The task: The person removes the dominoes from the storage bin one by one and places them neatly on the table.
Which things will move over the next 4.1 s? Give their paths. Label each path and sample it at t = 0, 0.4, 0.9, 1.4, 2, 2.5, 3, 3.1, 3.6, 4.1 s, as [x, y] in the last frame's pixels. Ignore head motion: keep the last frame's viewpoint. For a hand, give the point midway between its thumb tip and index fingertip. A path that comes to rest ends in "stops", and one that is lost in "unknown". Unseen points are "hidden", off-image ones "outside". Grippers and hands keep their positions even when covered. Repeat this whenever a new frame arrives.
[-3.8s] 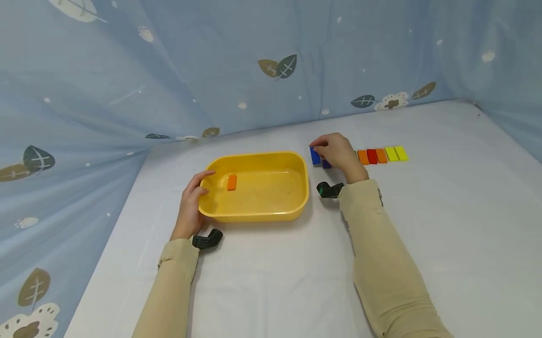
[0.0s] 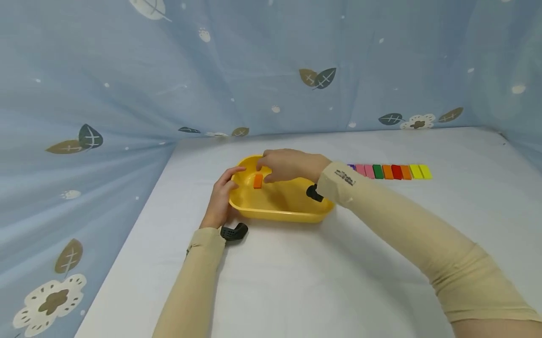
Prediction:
orange domino: [258, 181] [258, 183] [255, 184] [288, 165] [396, 159] [425, 158] [439, 163] [439, 165] [437, 171] [433, 171]
right hand: [259, 179] [255, 185] [254, 182] [287, 170] [396, 164] [426, 158] [439, 162] [440, 164] [439, 170] [436, 169]

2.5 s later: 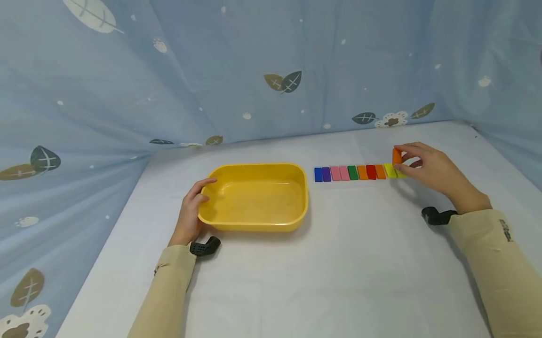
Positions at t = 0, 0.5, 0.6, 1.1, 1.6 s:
orange domino: [397, 157] [411, 161] [412, 164] [412, 169] [408, 169]
right hand: [397, 158] [410, 161] [411, 163] [413, 168] [409, 167]

